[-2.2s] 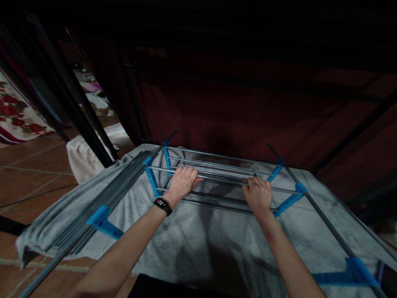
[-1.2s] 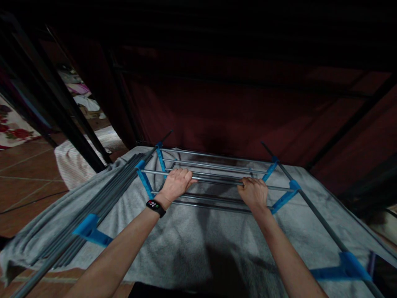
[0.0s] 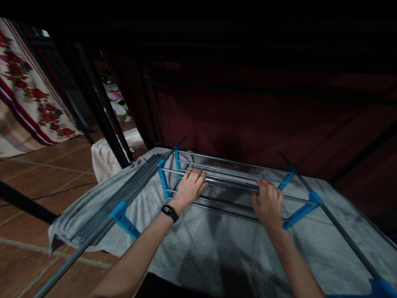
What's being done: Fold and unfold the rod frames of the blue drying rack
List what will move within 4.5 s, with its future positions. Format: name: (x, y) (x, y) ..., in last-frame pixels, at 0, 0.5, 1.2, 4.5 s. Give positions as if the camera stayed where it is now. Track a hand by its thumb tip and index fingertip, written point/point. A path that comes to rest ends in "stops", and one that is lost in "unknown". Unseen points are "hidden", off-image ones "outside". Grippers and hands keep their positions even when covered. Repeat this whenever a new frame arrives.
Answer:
left hand: (206, 184)/(206, 177) (173, 206)/(174, 198) (181, 146)/(186, 145) (204, 144)/(198, 140)
right hand: (256, 193)/(256, 183) (231, 234)/(226, 222) (223, 243)/(217, 233) (225, 243)/(217, 230)

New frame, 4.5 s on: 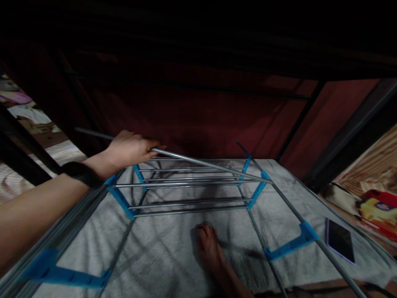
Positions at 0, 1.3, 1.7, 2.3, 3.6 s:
grey metal rod: (180, 157) (189, 231) (189, 230) (194, 226) (195, 224)
left hand: (162, 148)/(155, 145) (165, 225)/(166, 228) (163, 235)/(169, 229) (166, 235)/(167, 231) (164, 236)/(165, 231)
right hand: (204, 242)/(194, 232) (224, 237)/(223, 231) (239, 227)/(239, 229) (240, 217)/(243, 221) (244, 213)/(247, 215)

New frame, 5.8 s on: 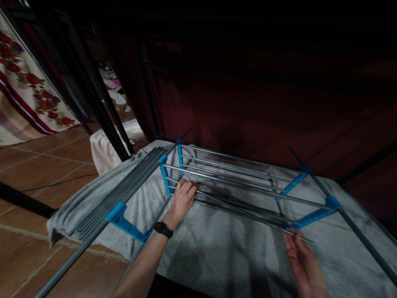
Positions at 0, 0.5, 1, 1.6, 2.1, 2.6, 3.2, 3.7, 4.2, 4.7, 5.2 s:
grey metal rod: (231, 206) (230, 206) (231, 206) (231, 205) (231, 203) (230, 204) (221, 205) (225, 203) (226, 200) (226, 196) (226, 194)
left hand: (194, 191)/(199, 190) (193, 191)/(199, 189) (193, 191)/(198, 190) (193, 191)/(199, 189) (195, 190)/(198, 190) (195, 192)/(201, 190) (191, 200)/(192, 196) (190, 201)/(193, 199) (196, 200)/(197, 197) (197, 196)/(197, 192) (200, 192)/(201, 186)

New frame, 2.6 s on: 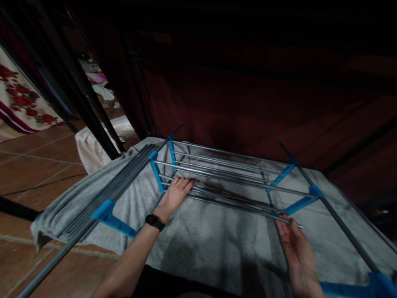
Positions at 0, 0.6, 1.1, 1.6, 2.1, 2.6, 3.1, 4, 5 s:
grey metal rod: (222, 198) (213, 199) (217, 197) (218, 194) (218, 190) (218, 188) (219, 187) (221, 189) (224, 190)
left hand: (188, 188)/(194, 185) (184, 196)/(185, 192) (183, 197)/(187, 194) (188, 195)/(190, 192) (190, 192)/(190, 188) (192, 187)/(194, 181) (194, 186)/(194, 180) (196, 185)/(197, 182) (200, 187)/(196, 186)
right hand: (290, 222)/(289, 220) (290, 212)/(288, 211) (287, 202)/(288, 201) (289, 201)/(288, 200) (291, 200)/(288, 199) (290, 200)/(286, 200) (293, 207)/(302, 202) (288, 210)/(296, 204) unknown

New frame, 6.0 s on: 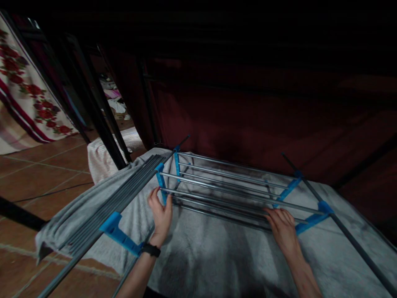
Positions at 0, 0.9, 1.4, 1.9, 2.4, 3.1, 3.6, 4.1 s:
right hand: (266, 218)/(262, 211) (260, 213)/(251, 205) (190, 200)/(188, 196) (171, 189)/(168, 186) (168, 190)/(166, 188) (164, 191)/(167, 189) (168, 187)/(166, 185) (164, 187)/(165, 185)

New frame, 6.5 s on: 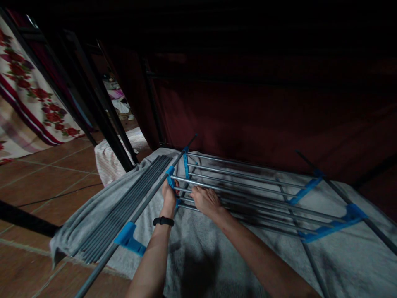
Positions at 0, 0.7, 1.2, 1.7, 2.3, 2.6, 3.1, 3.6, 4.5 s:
right hand: (191, 194)/(192, 195) (197, 203)/(194, 195) (331, 239)/(340, 233) (331, 215)/(334, 209) (337, 211)/(328, 207) (337, 208)/(327, 210) (340, 207)/(328, 212) (339, 208)/(328, 209) (333, 212)/(330, 213)

